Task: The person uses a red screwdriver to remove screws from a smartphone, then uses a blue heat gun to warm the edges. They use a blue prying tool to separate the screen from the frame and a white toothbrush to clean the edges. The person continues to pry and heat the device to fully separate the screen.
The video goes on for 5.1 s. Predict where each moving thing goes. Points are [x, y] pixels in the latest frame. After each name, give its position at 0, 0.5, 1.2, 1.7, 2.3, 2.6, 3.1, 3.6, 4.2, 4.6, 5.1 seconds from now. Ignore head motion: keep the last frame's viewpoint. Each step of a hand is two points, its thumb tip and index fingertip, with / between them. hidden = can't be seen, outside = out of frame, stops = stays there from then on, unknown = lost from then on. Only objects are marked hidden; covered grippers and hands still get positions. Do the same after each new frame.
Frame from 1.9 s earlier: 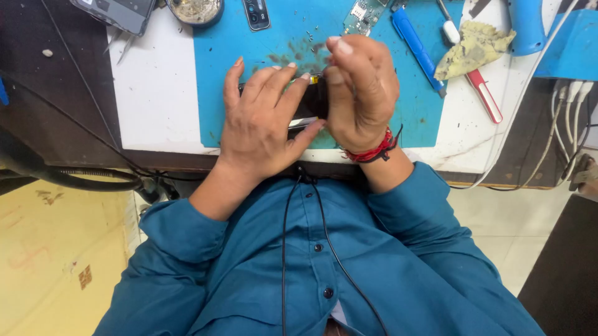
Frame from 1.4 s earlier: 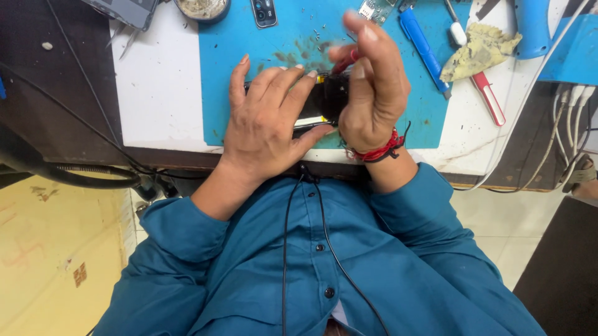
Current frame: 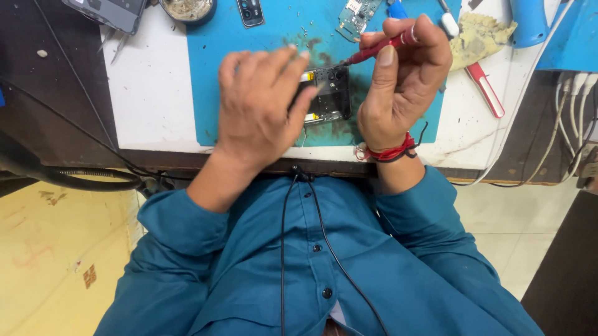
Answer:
red screwdriver: [381, 49] [371, 55] [353, 59] [361, 61] [369, 55] [370, 56] [387, 71] [376, 79] [356, 83] [363, 73] [374, 76]
left hand: [314, 92]/[303, 54] [316, 101]/[309, 75] [315, 99]/[308, 73] [315, 99]/[308, 73] [311, 100]/[306, 72] [314, 99]/[306, 72] [310, 99]/[309, 88] [314, 106]/[314, 91] [314, 106]/[314, 91] [314, 105]/[314, 90] [319, 105]/[315, 92]
right hand: [389, 52]/[420, 26] [382, 60]/[413, 36] [363, 64]/[375, 40] [374, 65]/[391, 45] [384, 63]/[409, 39] [385, 64]/[412, 41] [401, 77]/[430, 57] [391, 85]/[418, 66] [365, 90]/[376, 74] [373, 80]/[394, 55] [393, 79]/[425, 55]

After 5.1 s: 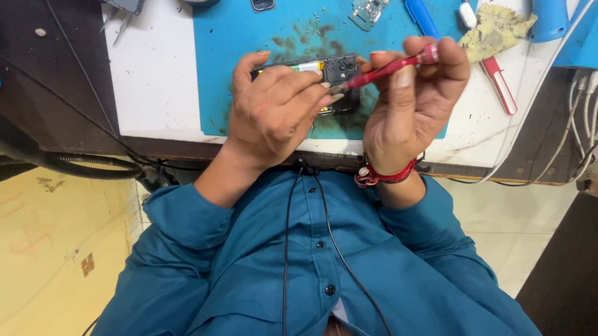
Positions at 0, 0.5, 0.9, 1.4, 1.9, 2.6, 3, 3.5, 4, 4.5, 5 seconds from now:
red screwdriver: [388, 70] [444, 75] [410, 43] [416, 49] stops
opened smartphone body: [330, 82] [307, 88] [312, 89] [300, 80] [318, 55] [347, 78] [345, 87] [323, 71] [307, 60] [278, 68] [274, 59]
black phone screen panel: hidden hidden hidden hidden hidden hidden [329, 25] [288, 49] [267, 44] hidden hidden
left hand: [328, 99]/[325, 85] [293, 46]/outside [306, 126]/[286, 57] [300, 114]/[260, 72] [316, 94]/[277, 57] [267, 36]/[351, 96] [293, 61]/[357, 69] [332, 100]/[328, 54] [327, 90]/[305, 41] [298, 80]/[294, 18] [292, 67]/[288, 26]
right hand: [407, 73]/[443, 50] [450, 78]/[500, 62] [409, 53]/[426, 22] [392, 65]/[454, 12] [348, 62]/[346, 42] [395, 73]/[383, 51] [361, 79]/[395, 14] [364, 97]/[359, 68] [346, 121]/[354, 69] [307, 157]/[313, 114] [332, 105]/[345, 75]

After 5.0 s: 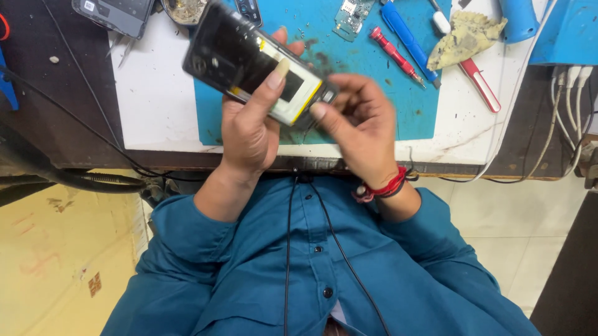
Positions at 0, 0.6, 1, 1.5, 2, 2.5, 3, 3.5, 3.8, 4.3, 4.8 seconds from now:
opened smartphone body: [260, 69] [265, 78] [268, 81] [263, 83] [263, 85] [259, 89] [256, 89] [255, 93] [257, 92] [267, 84] [274, 74]
left hand: [276, 75]/[271, 39] [276, 75]/[279, 42] [276, 80]/[280, 52] [269, 81]/[272, 54] [269, 85]/[275, 61] [269, 90]/[273, 67] [265, 92]/[269, 71] [266, 96]/[269, 76] [268, 95]/[272, 76] [277, 86]/[282, 62] [289, 80]/[294, 46]
right hand: [319, 109]/[329, 81] [324, 108]/[347, 93] [362, 113]/[349, 100] [347, 122]/[342, 88] [350, 129]/[339, 100] [339, 142]/[345, 94] [353, 143]/[341, 96] [334, 148]/[337, 95] [355, 139]/[341, 99] [344, 110]/[349, 84] [351, 96]/[338, 88]

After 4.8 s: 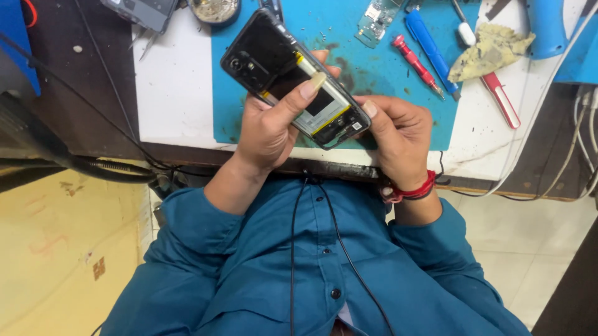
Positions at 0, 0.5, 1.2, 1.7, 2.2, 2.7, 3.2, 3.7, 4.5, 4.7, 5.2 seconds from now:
opened smartphone body: [295, 80] [300, 70] [297, 90] [298, 88] [299, 91] [300, 94] [354, 100] [314, 71] [269, 78] [287, 79] [307, 93]
black phone screen panel: hidden hidden hidden hidden hidden hidden hidden [360, 69] [321, 89] [325, 89] [339, 89]
left hand: [310, 87]/[317, 54] [316, 69]/[292, 25] [327, 104]/[299, 28] [330, 107]/[297, 30] [330, 106]/[299, 31] [333, 111]/[301, 35] [371, 144]/[354, 39] [349, 123]/[322, 19] [283, 77]/[298, 49] [298, 80]/[313, 52] [318, 124]/[302, 39]
right hand: [368, 106]/[356, 97] [334, 124]/[341, 94] [328, 134]/[329, 104] [331, 133]/[342, 90] [332, 135]/[351, 77] [343, 116]/[362, 70] [403, 111]/[401, 58] [362, 127]/[365, 63] [350, 100]/[331, 103] [352, 96]/[330, 88] [363, 88]/[339, 77]

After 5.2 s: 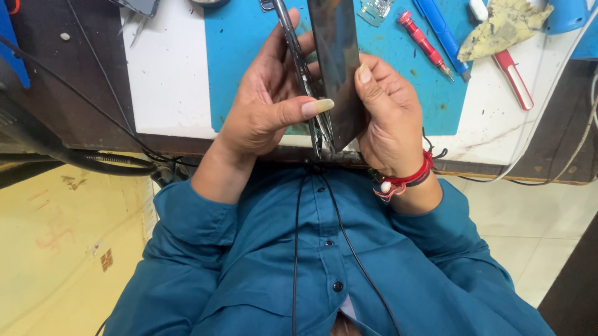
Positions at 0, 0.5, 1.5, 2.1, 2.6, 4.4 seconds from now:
opened smartphone body: [303, 75] [304, 82] [331, 76] [330, 97] [338, 79] [265, 74]
black phone screen panel: [338, 70] [363, 64] [417, 8] stops
left hand: [315, 110]/[296, 13] [310, 116]/[303, 17] [314, 85]/[315, 64] [302, 99]/[295, 50] [288, 91]/[299, 57] [261, 72]/[274, 47]
right hand: [364, 68]/[338, 56] [389, 59]/[362, 49] [363, 68]/[374, 49] [350, 88]/[365, 73] [355, 72]/[370, 73] unknown

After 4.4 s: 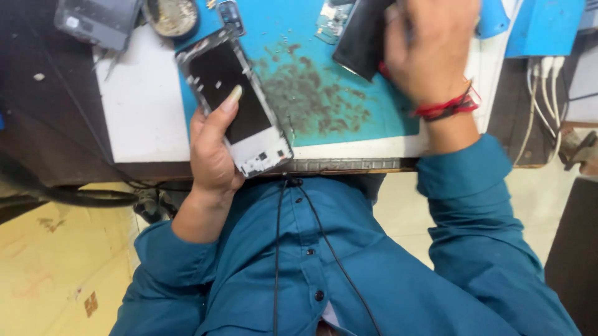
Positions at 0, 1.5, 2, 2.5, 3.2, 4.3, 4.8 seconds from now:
opened smartphone body: [234, 101] [235, 88] [233, 88] [231, 89] [231, 87] [219, 82] [208, 76]
blue electric tool with metal rod tip: hidden [267, 145] [264, 148] [261, 153] [266, 157] [281, 168] [289, 172]
left hand: [229, 100]/[240, 76] [173, 77]/[244, 47] [175, 80]/[242, 44] [174, 81]/[241, 45] [174, 80]/[239, 45] [154, 74]/[218, 48] [142, 69]/[206, 41]

